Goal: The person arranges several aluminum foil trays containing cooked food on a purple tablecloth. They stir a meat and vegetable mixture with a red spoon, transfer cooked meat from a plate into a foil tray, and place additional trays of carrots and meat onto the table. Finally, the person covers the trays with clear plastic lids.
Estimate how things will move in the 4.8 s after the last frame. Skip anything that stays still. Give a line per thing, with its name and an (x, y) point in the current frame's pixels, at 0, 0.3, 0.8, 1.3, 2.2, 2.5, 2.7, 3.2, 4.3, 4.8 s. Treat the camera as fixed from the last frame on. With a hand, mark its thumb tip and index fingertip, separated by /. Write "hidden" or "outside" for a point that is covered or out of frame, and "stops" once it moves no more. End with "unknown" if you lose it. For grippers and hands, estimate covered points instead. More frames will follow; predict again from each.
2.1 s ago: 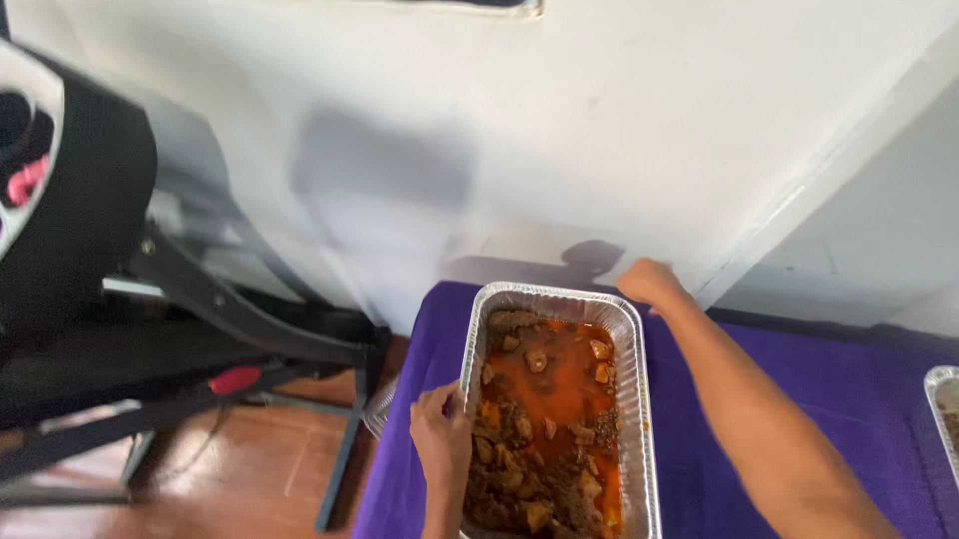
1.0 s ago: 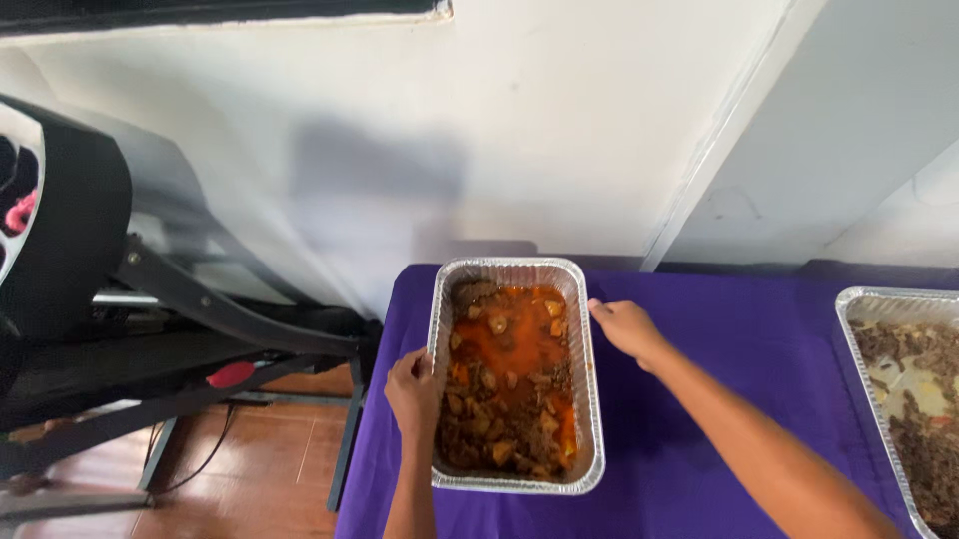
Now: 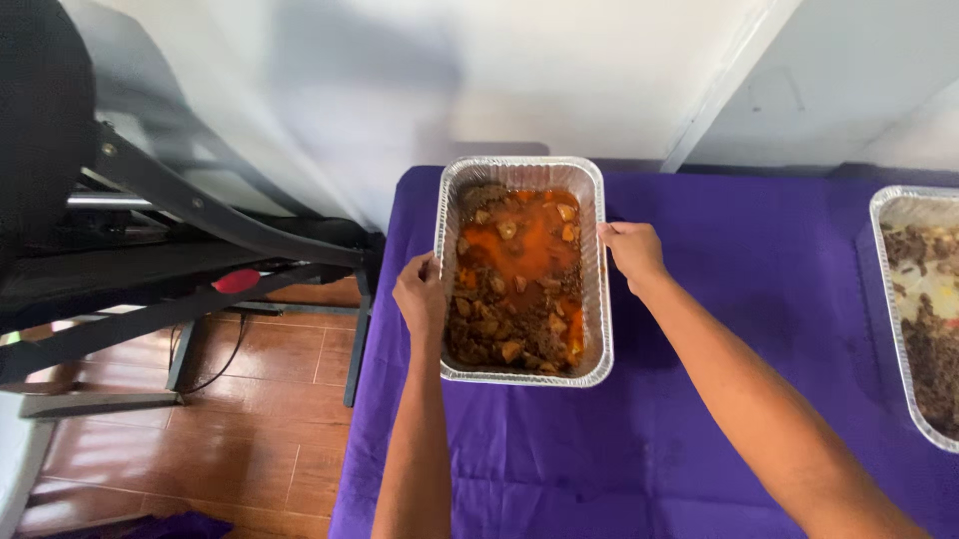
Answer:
left hand: (433, 259)/(430, 253) (434, 259)/(429, 252) (437, 263)/(433, 257) (436, 261)/(433, 254) (553, 262)/(557, 239) (724, 293)/(736, 272) (798, 310)/(800, 296) (861, 344)/(844, 330) (841, 345)/(830, 336) (844, 344)/(830, 337)
right hand: (599, 226)/(601, 232) (600, 226)/(599, 231) (600, 239)/(602, 237) (602, 235)/(601, 240) (791, 305)/(782, 310) outside outside outside outside outside

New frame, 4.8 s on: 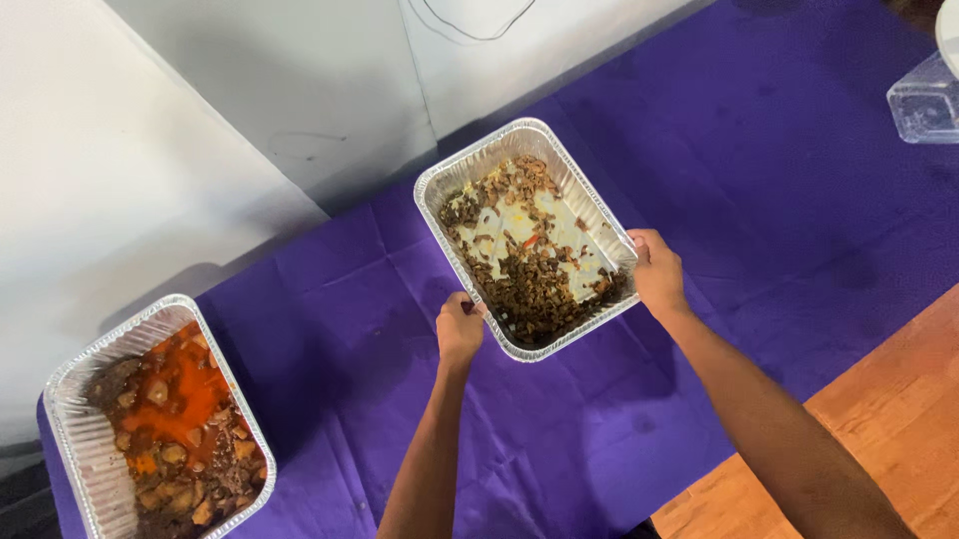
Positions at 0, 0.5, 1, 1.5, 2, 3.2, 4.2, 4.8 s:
left hand: (481, 303)/(474, 300) (481, 304)/(476, 301) (481, 306)/(474, 302) (481, 307)/(473, 303) (481, 306)/(474, 304) (478, 307)/(472, 302) (476, 308)/(470, 303) (280, 429)/(288, 402)
right hand: (639, 240)/(633, 232) (637, 251)/(626, 220) (533, 273)/(524, 272) (525, 275)/(516, 278) (509, 278)/(502, 276) (494, 287)/(495, 285) (501, 273)/(504, 271) (356, 316)/(358, 314)

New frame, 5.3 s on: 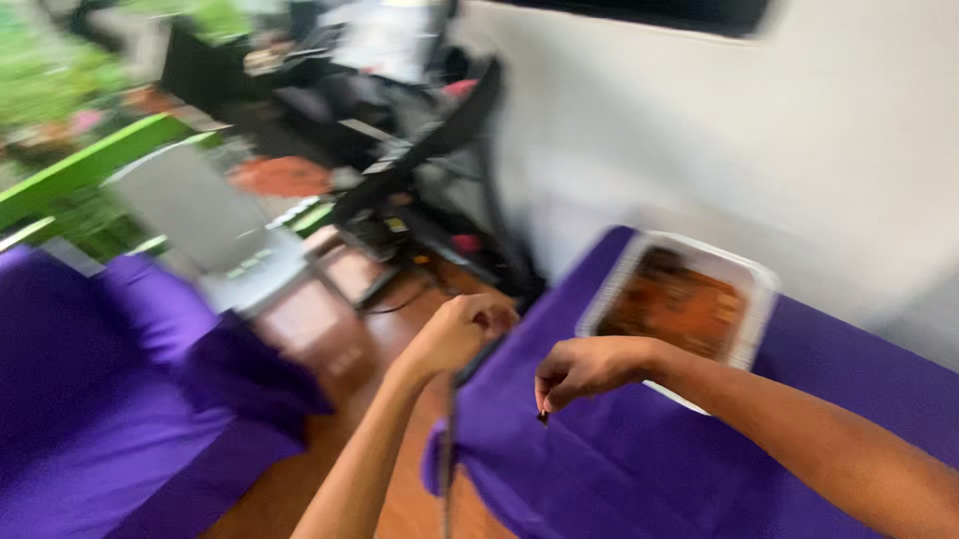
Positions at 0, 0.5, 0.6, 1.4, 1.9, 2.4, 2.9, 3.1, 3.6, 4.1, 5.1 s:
small dark food scrap: (542, 418) (449, 392) (506, 337) hidden hidden hidden hidden hidden hidden hidden hidden
left hand: (483, 331)/(507, 320) (339, 372)/(370, 359) (359, 355)/(392, 347) (809, 405)/(810, 414) (910, 529)/(885, 516) (894, 534)/(876, 522) (899, 531)/(879, 519) (896, 531)/(877, 521) (889, 530)/(873, 520) (887, 531)/(871, 522) (890, 532)/(881, 528)
right hand: (549, 407)/(546, 410) (458, 381)/(456, 386) (522, 324)/(516, 329) outside outside outside outside outside outside outside outside

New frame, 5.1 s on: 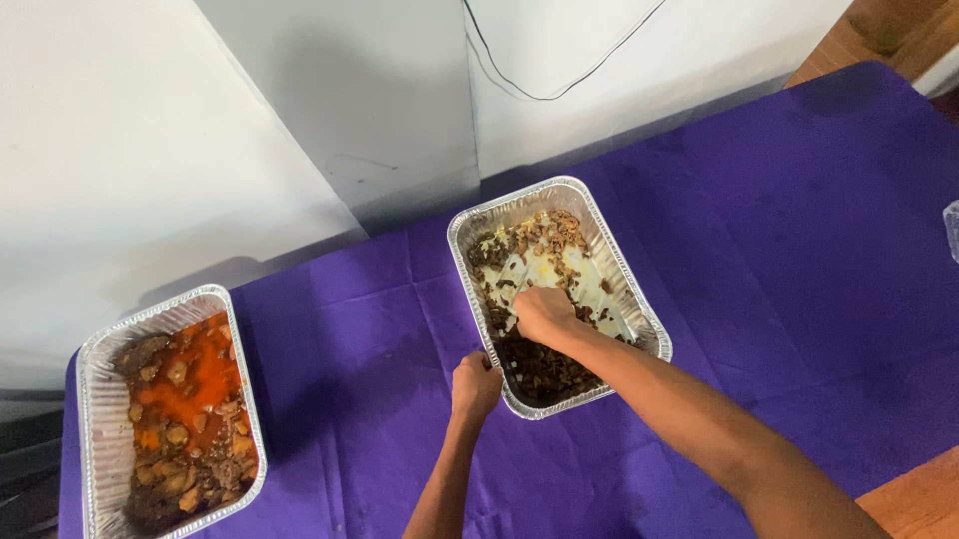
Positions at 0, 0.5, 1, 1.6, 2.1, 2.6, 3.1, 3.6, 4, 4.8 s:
foil tray of red meat stew: (172, 419) (172, 419) (172, 419) (172, 419) (187, 412) (180, 414) (170, 423) (151, 436) (136, 443) (147, 495)
foil tray of chopped brown meat: (554, 296) (548, 296) (545, 291) (425, 317) (358, 347) (330, 354) (346, 341) (342, 343) (333, 350) (338, 403)
left hand: (493, 368)/(491, 365) (494, 366)/(490, 364) (489, 362)/(486, 358) (282, 457)/(296, 450) (273, 475)/(269, 476) (276, 467)/(277, 469) (269, 475)/(263, 480) (265, 477)/(258, 484) (266, 476)/(279, 485) (354, 455)/(366, 455)
right hand: (529, 322)/(537, 320) (519, 202)/(514, 185) (584, 237)/(590, 227) (506, 299)/(510, 272) (457, 322)/(458, 290) (438, 328)/(440, 295) (448, 317)/(455, 306) (450, 315)/(456, 310) (450, 334)/(462, 325) (556, 385)/(574, 368)

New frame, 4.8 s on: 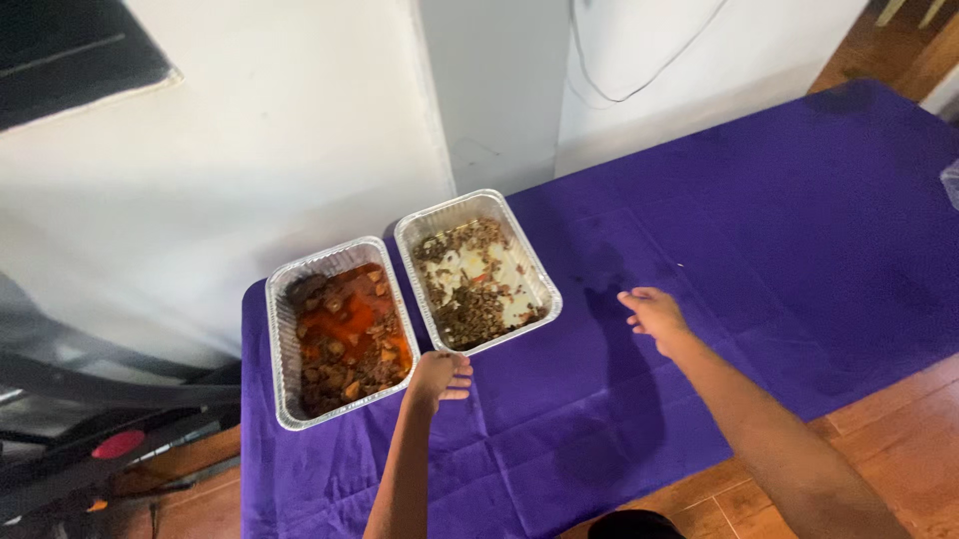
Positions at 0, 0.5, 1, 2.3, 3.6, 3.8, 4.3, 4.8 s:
left hand: (461, 358)/(467, 363) (561, 279)/(561, 282) (842, 245)/(843, 250) outside outside outside unknown
right hand: (622, 295)/(633, 292) (832, 296)/(822, 299) outside outside outside outside unknown

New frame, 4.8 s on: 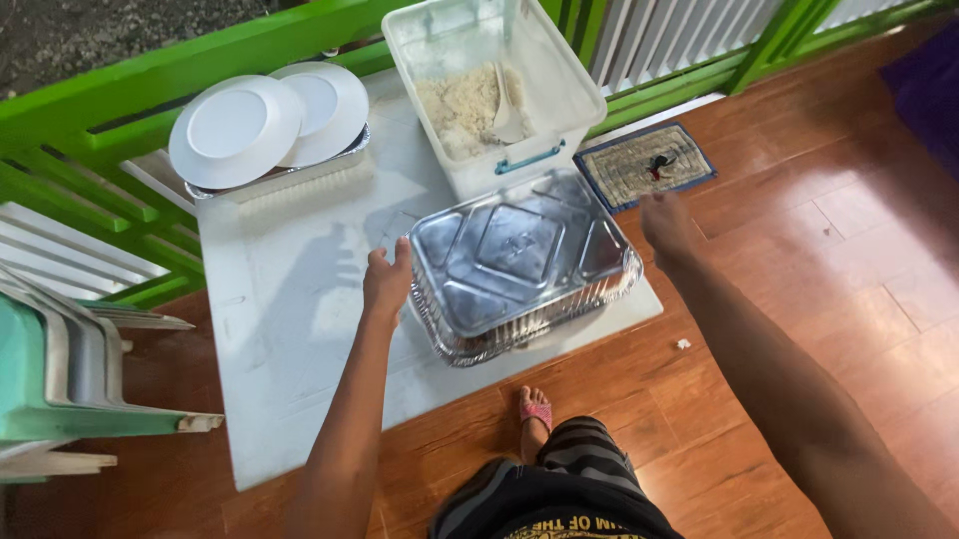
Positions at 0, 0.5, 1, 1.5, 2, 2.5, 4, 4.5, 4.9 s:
empty foil tray: (521, 260) (519, 267) (493, 257) (340, 308) (193, 375) (190, 357) (274, 346) stops
white oval platter of meat on a foil tray: hidden hidden hidden (511, 296) (511, 296) (511, 296) (483, 317) (488, 326) (490, 311)
left hand: (403, 240)/(383, 251) (422, 243)/(387, 253) (366, 218)/(370, 255) (215, 268)/(231, 309) (56, 332)/(99, 356) (36, 381)/(88, 375) (393, 326)/(388, 328) (384, 339)/(377, 340) (381, 326)/(390, 324)
right hand: (640, 191)/(641, 208) (607, 210)/(605, 228) (580, 169)/(580, 193) (450, 201)/(475, 238) (347, 243)/(363, 275) (371, 231)/(362, 260) (590, 280)/(590, 286) (593, 285)/(596, 295) (595, 263)/(598, 279)

